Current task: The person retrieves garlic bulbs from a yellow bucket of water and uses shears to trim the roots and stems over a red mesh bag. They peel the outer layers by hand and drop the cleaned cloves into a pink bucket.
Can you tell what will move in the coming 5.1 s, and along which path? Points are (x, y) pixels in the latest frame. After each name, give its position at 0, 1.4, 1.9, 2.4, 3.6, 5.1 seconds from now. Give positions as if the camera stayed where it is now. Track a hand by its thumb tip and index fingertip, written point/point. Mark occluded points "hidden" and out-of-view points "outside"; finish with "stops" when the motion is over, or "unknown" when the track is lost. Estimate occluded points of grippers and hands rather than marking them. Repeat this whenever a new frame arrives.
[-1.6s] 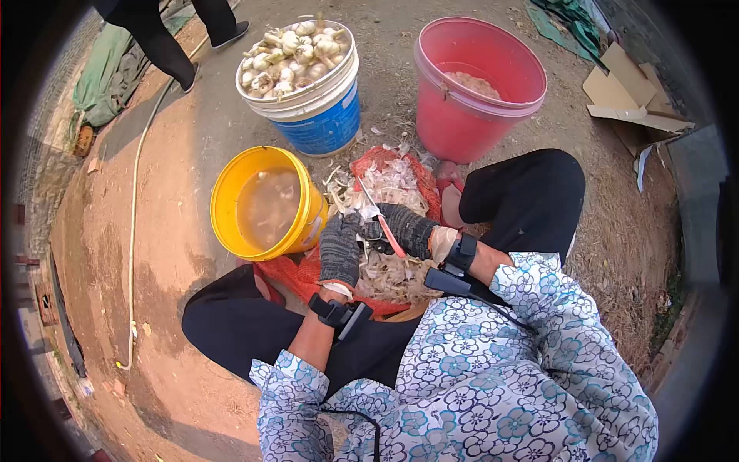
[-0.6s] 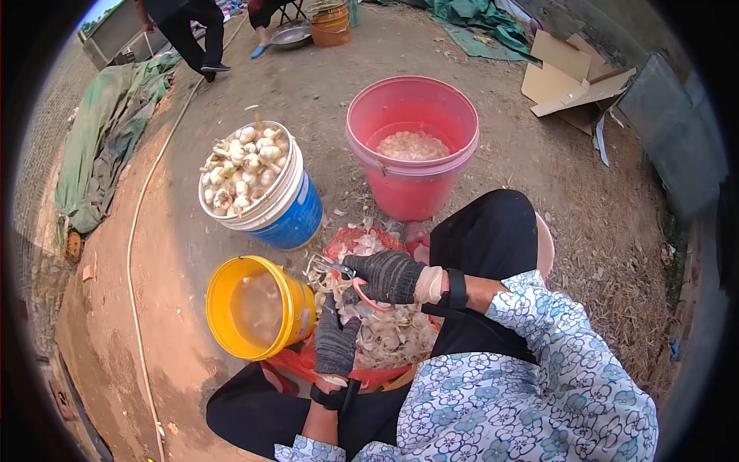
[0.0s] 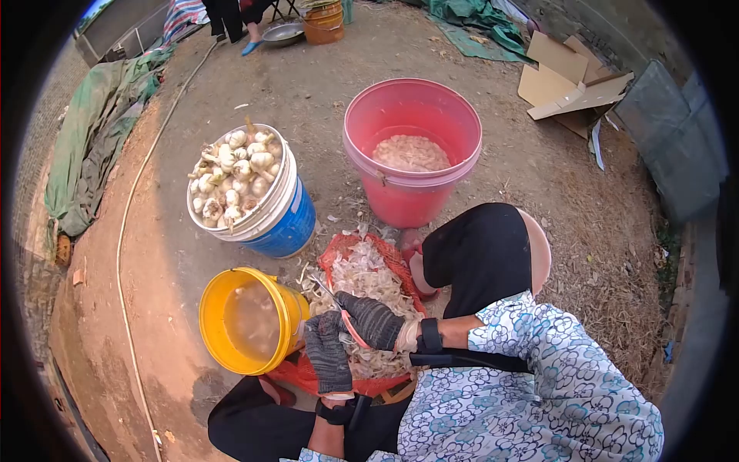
pink-handled shears: (339, 310) (347, 297) (342, 306) (360, 278) (355, 286) (360, 331)
partly peeled garlic bulb remnant: hidden (337, 328) (332, 339) (341, 317) (338, 330) (303, 347)
left hand: (330, 322)/(334, 315) (314, 335)/(318, 332) (306, 328)/(316, 317) (321, 334)/(324, 318) (325, 337)/(331, 323) (291, 329)/(301, 320)
right hand: (342, 316)/(337, 300) (341, 291)/(333, 299) (342, 303)/(329, 310) (365, 288)/(349, 279) (352, 294)/(336, 285) (376, 328)/(368, 326)

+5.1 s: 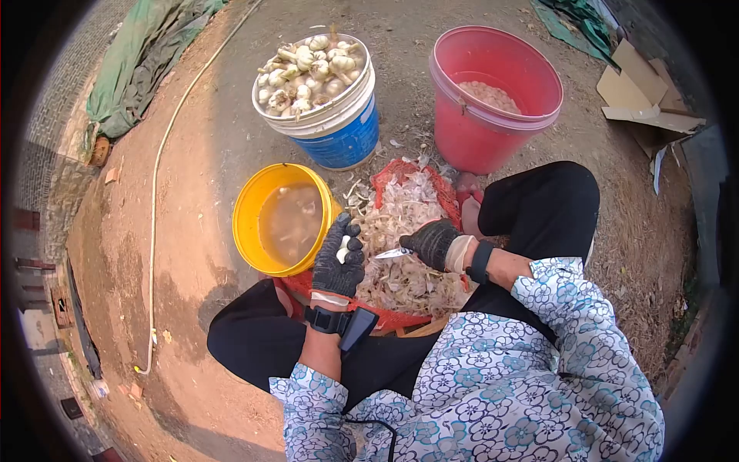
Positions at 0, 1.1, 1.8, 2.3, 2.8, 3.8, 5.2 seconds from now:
pink-handled shears: (404, 249) (404, 275) (394, 277) (396, 279) (392, 263) (367, 220) (379, 253)
whole garlic bulb with stem: hidden hidden hidden hidden (276, 221) (330, 236) (339, 243)
left hand: (337, 226)/(350, 219) (236, 205)/(240, 204) (299, 216)/(299, 208) (310, 205)/(308, 204) (268, 207)/(273, 210) (324, 241)/(328, 222) (346, 251)/(344, 227)
right hand: (421, 250)/(414, 247) (412, 268)/(409, 267) (406, 268)/(398, 266) (407, 271)/(397, 267) (407, 265)/(399, 261) (352, 227)/(350, 217) (377, 254)/(374, 248)

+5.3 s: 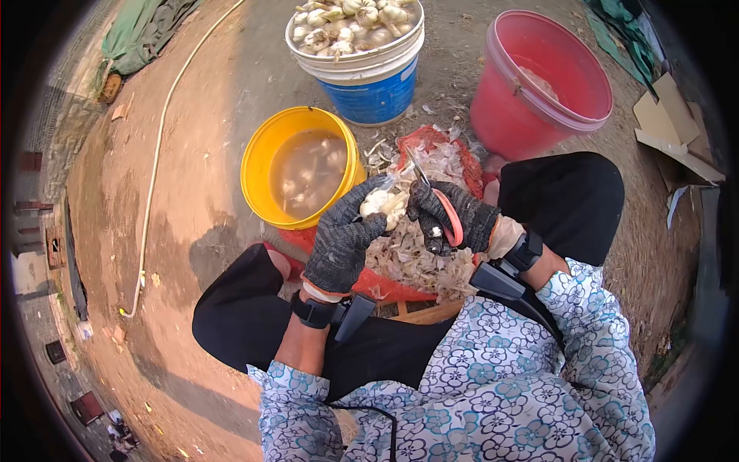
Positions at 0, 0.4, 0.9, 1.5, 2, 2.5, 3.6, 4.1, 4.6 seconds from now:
pink-handled shears: (433, 192) (431, 184) (421, 198) (453, 158) (440, 196) (414, 223) (410, 220) (409, 224) (429, 211)
whole garlic bulb with stem: (381, 206) (381, 203) (398, 223) (400, 206) (369, 208) (373, 209) (386, 223) (387, 227) (382, 216)
left hand: (384, 216)/(383, 184) (369, 205)/(377, 189) (386, 206)/(398, 198) (413, 228)/(400, 180) (338, 181)/(369, 179) (352, 180)/(373, 179) (365, 177)/(380, 191) (366, 181)/(373, 195) (373, 181)/(378, 182)
right hand: (424, 199)/(409, 207) (417, 200)/(404, 176) (420, 201)/(412, 180) (462, 165)/(442, 155) (447, 205)/(442, 189) (426, 239)/(421, 227) (408, 227)/(403, 206) (404, 224)/(390, 208) (415, 219)/(405, 206)

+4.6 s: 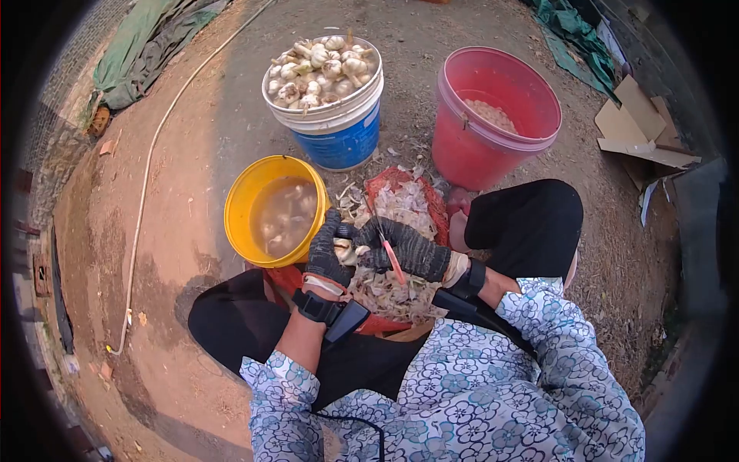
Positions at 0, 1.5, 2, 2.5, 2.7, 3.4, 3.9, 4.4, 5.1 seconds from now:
pink-handled shears: (383, 240) (389, 236) (390, 214) (397, 212) (399, 210) (410, 210) (467, 147) (392, 235) (378, 244)
whole garlic bulb with stem: (345, 248) (359, 253) (361, 259) (362, 261) (362, 259) (360, 262) (368, 254) (361, 237) (357, 248)
small garlic clove: hidden hidden (371, 224) (371, 227) (371, 226) (374, 227) (455, 150) hidden hidden
left hand: (337, 219)/(341, 220) (365, 225)/(374, 216) (366, 230)/(363, 217) (366, 228)/(368, 220) (366, 223)/(369, 216) (363, 228)/(370, 219) (361, 222)/(374, 215) (340, 214)/(354, 207) (331, 220)/(346, 220)
right hand: (372, 248)/(363, 238) (396, 241)/(398, 233) (392, 217)/(387, 205) (386, 225)/(387, 207) (386, 224)/(389, 203) (409, 222)/(404, 210) (463, 150)/(462, 137) (393, 232)/(389, 221) (379, 247)/(368, 231)

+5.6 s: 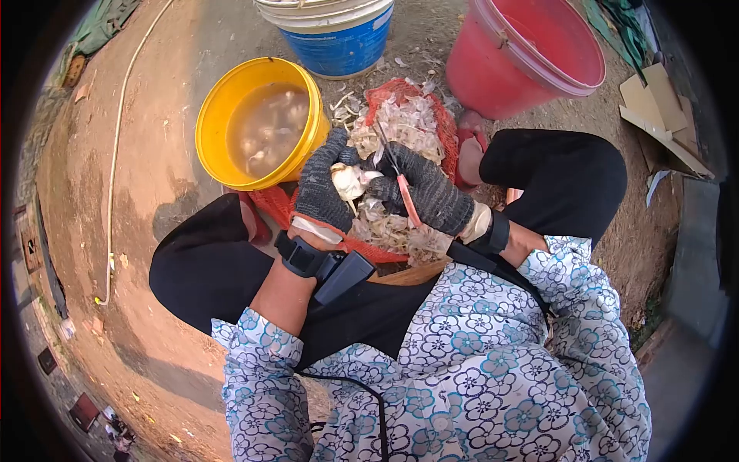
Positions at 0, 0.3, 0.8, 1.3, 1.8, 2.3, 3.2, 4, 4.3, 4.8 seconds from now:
pink-handled shears: (400, 176) (416, 153) (437, 120) (431, 126) (418, 133) (411, 146) (412, 167) (424, 128) stops
whole garlic bulb with stem: (349, 181) (350, 181) (369, 197) (368, 188) (376, 191) (365, 196) hidden hidden hidden (383, 197)
white garlic clove: (371, 177) (384, 171) (404, 129) (380, 133) (383, 139) (385, 151) (381, 133) (385, 138) (390, 147) (392, 142)
left hand: (331, 142)/(341, 137) (333, 138)/(348, 138) (387, 152)/(391, 121) (380, 144)/(380, 129) (381, 149)/(382, 136) (375, 159)/(386, 154) (376, 146)/(377, 125) (380, 149)/(376, 127) (382, 156)/(386, 131) (392, 150)/(397, 134)
right hand: (398, 177)/(383, 160) (399, 174)/(383, 169) (418, 141)/(394, 115) (421, 131)/(412, 105) (419, 143)/(414, 115) (405, 159)/(410, 130) (408, 176)/(397, 171) (419, 135)/(416, 113) (414, 136)/(420, 122) (418, 139)/(416, 117)

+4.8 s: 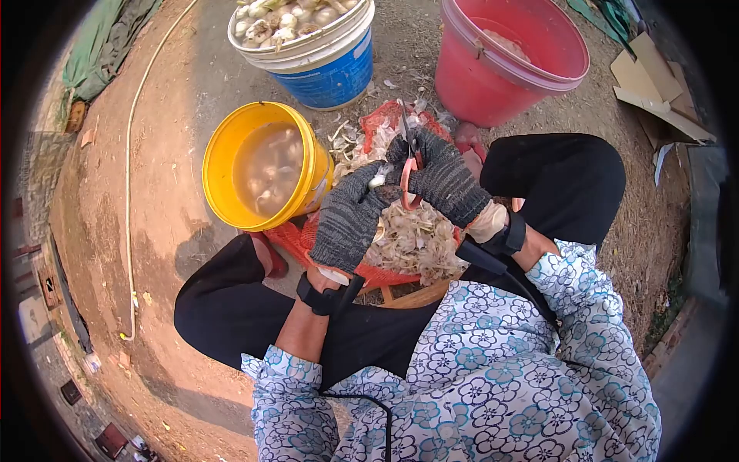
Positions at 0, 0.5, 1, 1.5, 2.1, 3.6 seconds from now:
pink-handled shears: (411, 157) (420, 151) (388, 191) (537, 30) (372, 190) (408, 166)
whole garlic bulb with stem: (378, 231) (346, 219) (364, 234) (352, 206) (350, 194) (342, 218)
white garlic clove: (379, 178) (347, 191) (437, 103) (525, 31) hidden hidden
left hand: (380, 186)/(383, 169) (335, 181)/(357, 171) (368, 194)/(374, 181) (325, 175)/(351, 180) (316, 174)/(338, 168) (337, 186)/(347, 175)
right hand: (403, 172)/(398, 150) (432, 154)/(421, 143) (386, 193)/(369, 193) (532, 53)/(528, 33) (376, 196)/(373, 167) (384, 195)/(373, 179)

